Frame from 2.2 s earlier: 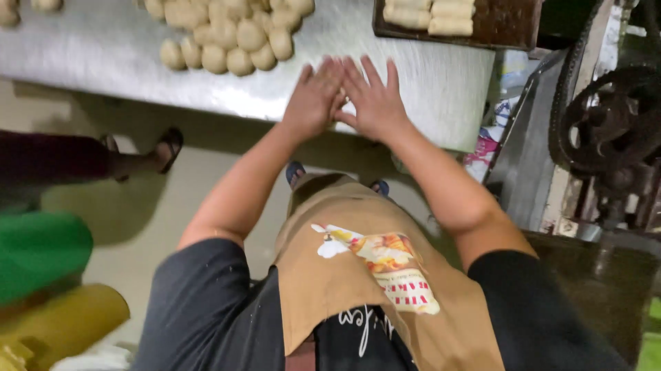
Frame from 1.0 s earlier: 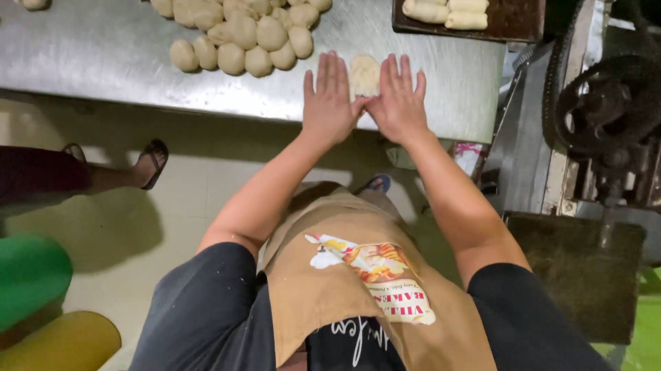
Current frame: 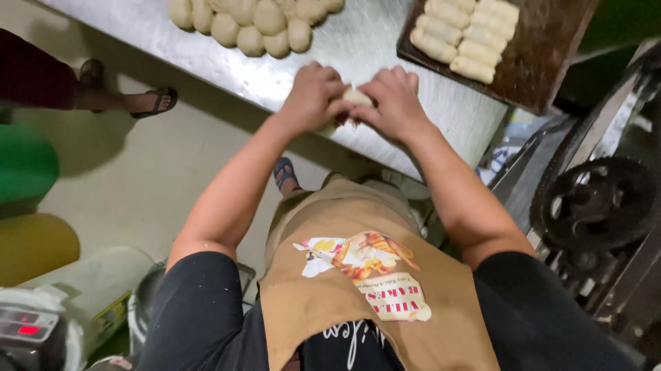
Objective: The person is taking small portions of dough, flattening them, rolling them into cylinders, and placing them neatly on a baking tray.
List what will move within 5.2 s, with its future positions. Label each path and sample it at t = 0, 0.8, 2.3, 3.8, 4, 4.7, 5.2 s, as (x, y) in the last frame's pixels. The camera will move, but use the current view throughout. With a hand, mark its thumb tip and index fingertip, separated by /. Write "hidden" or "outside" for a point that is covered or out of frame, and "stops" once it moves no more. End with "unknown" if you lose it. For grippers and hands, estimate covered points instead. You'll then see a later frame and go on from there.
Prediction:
dough portion: (355, 99) (340, 119) outside stops
dough portion: hidden hidden outside (352, 86) (350, 85) (342, 86) (346, 81)
left hand: (351, 94)/(344, 88) (336, 126)/(339, 102) outside (344, 142)/(341, 119) (342, 100)/(322, 65) (335, 121)/(341, 104) (330, 132)/(330, 112)
right hand: (349, 101)/(360, 89) (337, 132)/(350, 111) (470, 82)/(474, 61) (355, 132)/(365, 117) (341, 107)/(376, 74) (334, 125)/(340, 103) (333, 136)/(338, 114)

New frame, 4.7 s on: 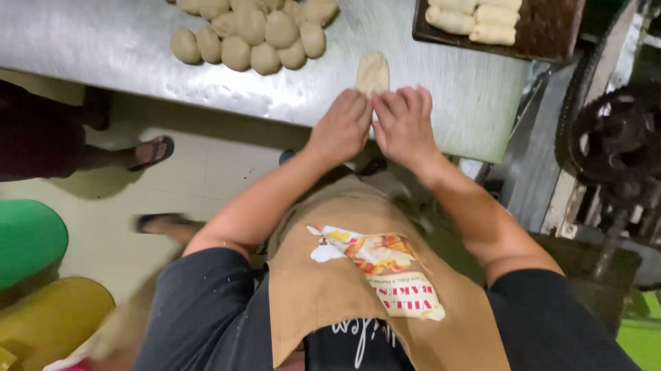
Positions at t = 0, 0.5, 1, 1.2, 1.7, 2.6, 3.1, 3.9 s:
dough portion: (372, 77) (382, 72) (378, 83) (376, 89) (378, 80) (383, 93) (381, 109) outside
left hand: (373, 115)/(374, 95) (376, 128)/(370, 108) (378, 63)/(365, 41) (376, 80)/(367, 77) (371, 88)/(366, 65) (385, 108)/(373, 83) (375, 122)/(373, 107) outside
right hand: (372, 119)/(373, 95) (378, 130)/(380, 108) (380, 62)/(387, 36) (375, 90)/(386, 83) (370, 88)/(387, 69) (378, 107)/(386, 84) (409, 125)/(430, 100) (548, 84)/(550, 76)

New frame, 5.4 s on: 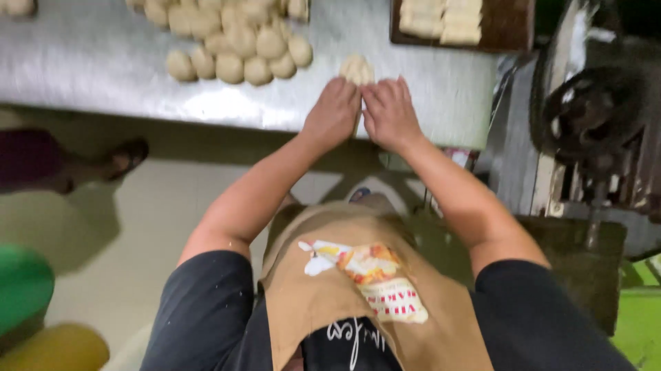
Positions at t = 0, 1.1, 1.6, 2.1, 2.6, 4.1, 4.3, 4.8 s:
dough portion: (357, 73) (356, 74) (361, 94) (364, 94) (360, 101) outside stops
dough portion: hidden hidden hidden hidden hidden hidden (331, 3) (378, 78)
left hand: (361, 111)/(361, 98) (358, 84)/(352, 66) (354, 83)/(351, 70) (357, 98)/(353, 85) (355, 107)/(345, 99) outside outside (370, 88)/(372, 82)
right hand: (363, 116)/(363, 95) (363, 84)/(360, 59) (358, 84)/(369, 71) (366, 104)/(372, 85) (358, 109)/(361, 89) outside (507, 3)/outside (399, 97)/(396, 71)

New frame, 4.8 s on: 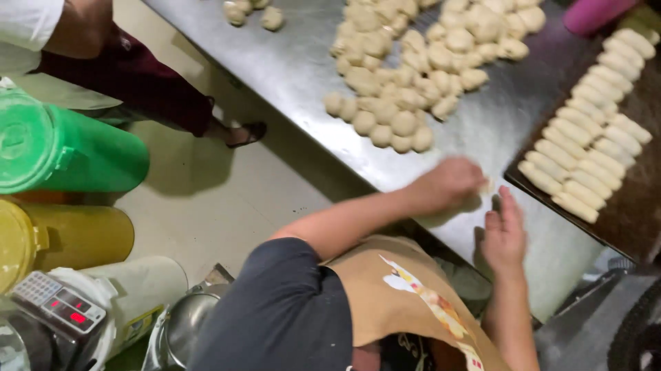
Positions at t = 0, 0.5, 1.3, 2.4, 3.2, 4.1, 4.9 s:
dough portion: (483, 185) (450, 195) (475, 209) (453, 204) (450, 208) outside outside
left hand: (471, 189)/(476, 186) (447, 211)/(461, 190) (448, 234)/(449, 223) (453, 200)/(442, 186) (439, 214)/(439, 200) (637, 110)/(638, 105) (525, 119)/(528, 111)
right hand: (492, 212)/(503, 190) (448, 210)/(463, 189) (451, 234)/(456, 220) (446, 201)/(466, 196) (435, 222)/(451, 206) (653, 117)/(660, 106) (572, 224)/(580, 206)

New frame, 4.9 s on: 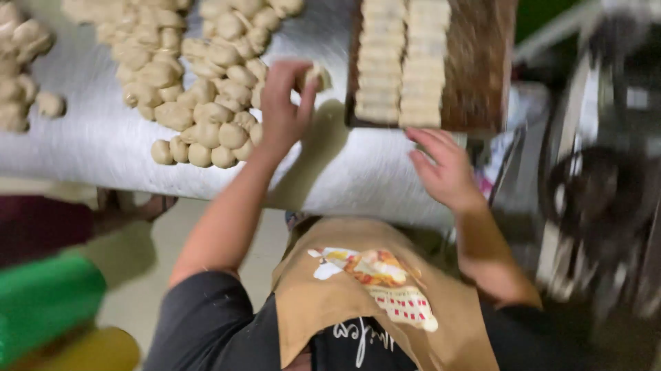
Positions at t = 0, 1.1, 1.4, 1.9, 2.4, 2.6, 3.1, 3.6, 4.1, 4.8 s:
dough portion: (314, 77) (341, 167) (332, 163) (305, 166) (306, 161) (309, 165) (316, 156) (299, 174) (309, 176) outside
left hand: (314, 85)/(310, 78) (331, 187)/(332, 154) (323, 191)/(322, 172) (299, 212)/(303, 194) (312, 134)/(317, 110) (314, 146)/(302, 151) (312, 149)/(310, 136) (296, 177)/(295, 162) (314, 185)/(312, 174) outside
right hand: (412, 153)/(409, 134) (312, 179)/(327, 145) (305, 202)/(314, 191) (298, 213)/(312, 188) (314, 139)/(324, 119) (312, 156)/(316, 149) (316, 157)/(324, 140) (304, 180)/(320, 170) (312, 184)/(319, 173) outside

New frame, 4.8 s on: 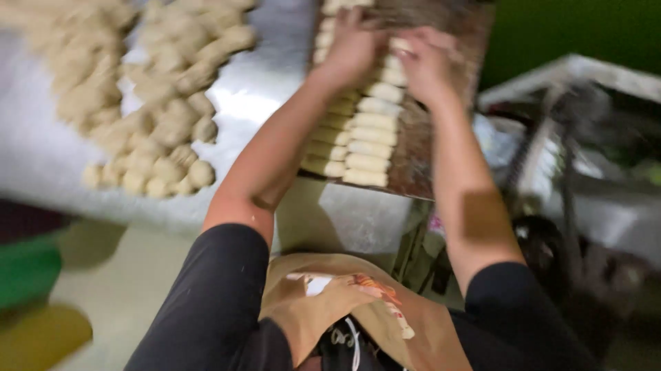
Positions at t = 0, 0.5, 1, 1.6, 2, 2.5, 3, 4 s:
dough portion: (400, 45) (355, 80) hidden hidden hidden hidden hidden hidden
dough portion: hidden (237, 76) (246, 222) (249, 219) (245, 230) (246, 219) (253, 213) (247, 235)
left hand: (382, 46)/(388, 42) (239, 85)/(233, 65) (252, 233)/(248, 207) (255, 255)/(254, 238) (246, 276)/(246, 258) (244, 217)/(244, 194) (252, 211)/(240, 194) (235, 253)/(236, 220)
right hand: (398, 51)/(396, 39) (321, 195)/(319, 170) (237, 235)/(248, 204) (252, 260)/(253, 239) (251, 274)/(245, 258) (247, 211)/(254, 186) (252, 209)/(265, 200) (252, 239)/(257, 215)

